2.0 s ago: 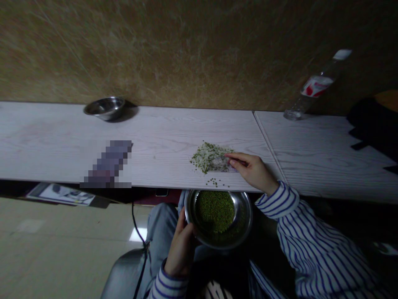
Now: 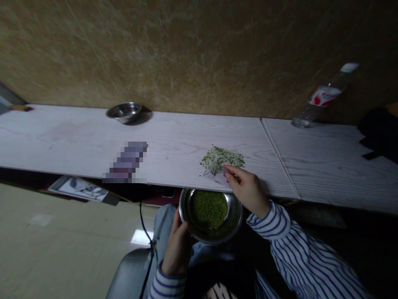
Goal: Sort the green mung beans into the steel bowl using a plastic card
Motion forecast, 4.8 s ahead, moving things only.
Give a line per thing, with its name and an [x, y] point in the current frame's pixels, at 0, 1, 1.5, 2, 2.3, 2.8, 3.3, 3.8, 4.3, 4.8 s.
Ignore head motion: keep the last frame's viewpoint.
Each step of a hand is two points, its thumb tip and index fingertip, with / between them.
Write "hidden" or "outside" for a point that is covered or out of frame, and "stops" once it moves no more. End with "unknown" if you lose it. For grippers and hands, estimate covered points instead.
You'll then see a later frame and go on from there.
steel bowl of green mung beans: [211, 213] [201, 221] [211, 218] [216, 216] [219, 215] [217, 215] [220, 215] [222, 216] stops
clear semicircular plastic card: [217, 174] [225, 183] [262, 170] [259, 161] [230, 132] [216, 141] [218, 146] [222, 149] [223, 153] [225, 156]
left hand: [195, 219]/[189, 202] [183, 233]/[179, 213] [194, 224]/[189, 207] unknown
right hand: [226, 174]/[219, 166] [235, 181]/[229, 173] [267, 171]/[266, 160] [264, 162]/[264, 158] [234, 133]/[233, 130] [217, 140]/[214, 137] [222, 145]/[218, 142] [225, 148]/[222, 145] [228, 151]/[224, 148] [230, 154]/[225, 151]

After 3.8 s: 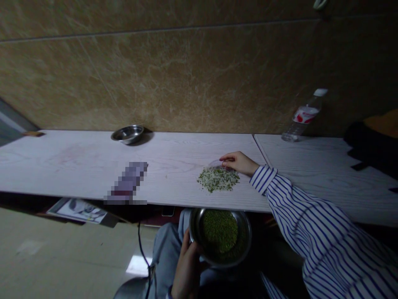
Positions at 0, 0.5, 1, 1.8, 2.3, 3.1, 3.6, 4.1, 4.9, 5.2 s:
clear semicircular plastic card: [217, 166] [218, 169] [221, 172] [224, 175] [226, 176] [227, 178] [228, 180] [230, 190] stops
right hand: [221, 165]/[218, 162] [223, 167]/[219, 165] [225, 171]/[221, 167] [228, 173]/[222, 169] [230, 174]/[224, 171] [233, 177]/[227, 172] [237, 178]/[230, 173] [240, 187]/[233, 182] stops

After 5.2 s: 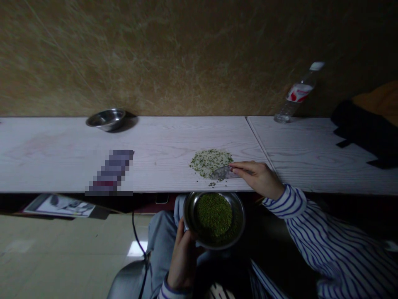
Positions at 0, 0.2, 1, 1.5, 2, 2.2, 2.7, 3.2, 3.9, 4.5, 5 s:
clear semicircular plastic card: [223, 173] [223, 175] [231, 175] [236, 174] [241, 174] [247, 172] [243, 176] [236, 175] [230, 177] [229, 176] [245, 175]
right hand: [234, 170]/[226, 166] [234, 171]/[225, 168] [240, 171]/[232, 167] [247, 171]/[239, 168] [252, 170]/[246, 167] [256, 170]/[250, 166] [253, 174]/[247, 170] [245, 172]/[238, 168] [240, 174]/[233, 169] [238, 172]/[231, 168] [254, 175]/[249, 169]

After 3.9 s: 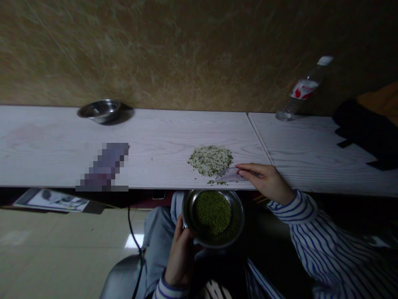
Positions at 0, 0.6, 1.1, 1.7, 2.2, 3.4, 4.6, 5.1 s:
steel bowl of green mung beans: [214, 217] [213, 217] [218, 216] [221, 216] [217, 215] [209, 214] [200, 213] [200, 213]
clear semicircular plastic card: [229, 175] [229, 174] [245, 173] [235, 179] [228, 182] [215, 179] [205, 172] [206, 182]
left hand: [196, 224]/[190, 209] [195, 225]/[190, 210] [200, 223]/[191, 206] [203, 224]/[195, 206] [199, 224]/[190, 204] [191, 222]/[185, 205] [183, 221]/[177, 206] [182, 222]/[177, 205]
right hand: [240, 172]/[233, 167] [238, 170]/[231, 165] [255, 173]/[250, 167] [247, 182]/[243, 175] [242, 184]/[237, 177] [225, 180]/[220, 173] [216, 172]/[210, 166] [217, 178]/[210, 173]

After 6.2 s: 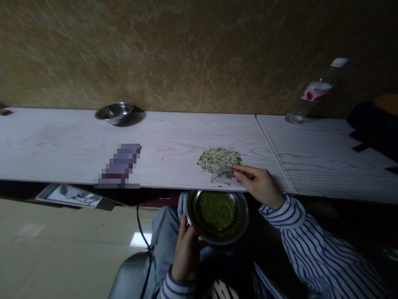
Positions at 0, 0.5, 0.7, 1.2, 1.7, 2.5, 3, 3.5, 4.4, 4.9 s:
steel bowl of green mung beans: [218, 215] [220, 216] [221, 217] [225, 218] [227, 218] [230, 219] stops
clear semicircular plastic card: [225, 175] [227, 183] [236, 174] [226, 162] [240, 154] [254, 159] [262, 164] [263, 170] [260, 168] [256, 168]
left hand: [200, 222]/[193, 205] [202, 224]/[195, 206] [203, 224]/[196, 205] [207, 222]/[198, 205] [209, 223]/[201, 206] [212, 223]/[202, 205] [215, 224]/[205, 206] stops
right hand: [235, 173]/[228, 168] [238, 180]/[231, 175] [246, 173]/[240, 168] [233, 157]/[227, 154] [247, 151]/[243, 147] [261, 157]/[256, 153] [270, 162]/[266, 158] [273, 169]/[268, 165] [269, 168]/[264, 163] [266, 167]/[260, 162]

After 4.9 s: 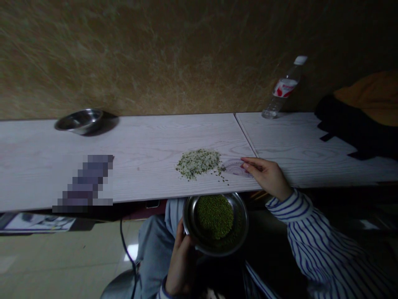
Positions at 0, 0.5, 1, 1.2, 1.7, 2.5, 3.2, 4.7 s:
clear semicircular plastic card: [235, 167] [238, 168] [233, 168] [234, 167] [233, 169] [231, 166] [226, 171] [216, 185]
right hand: [243, 165]/[239, 161] [244, 165]/[242, 161] [240, 164]/[237, 160] [240, 164]/[237, 160] [241, 165]/[236, 161] [238, 163]/[233, 159] [234, 167]/[229, 164] [224, 181]/[217, 177]

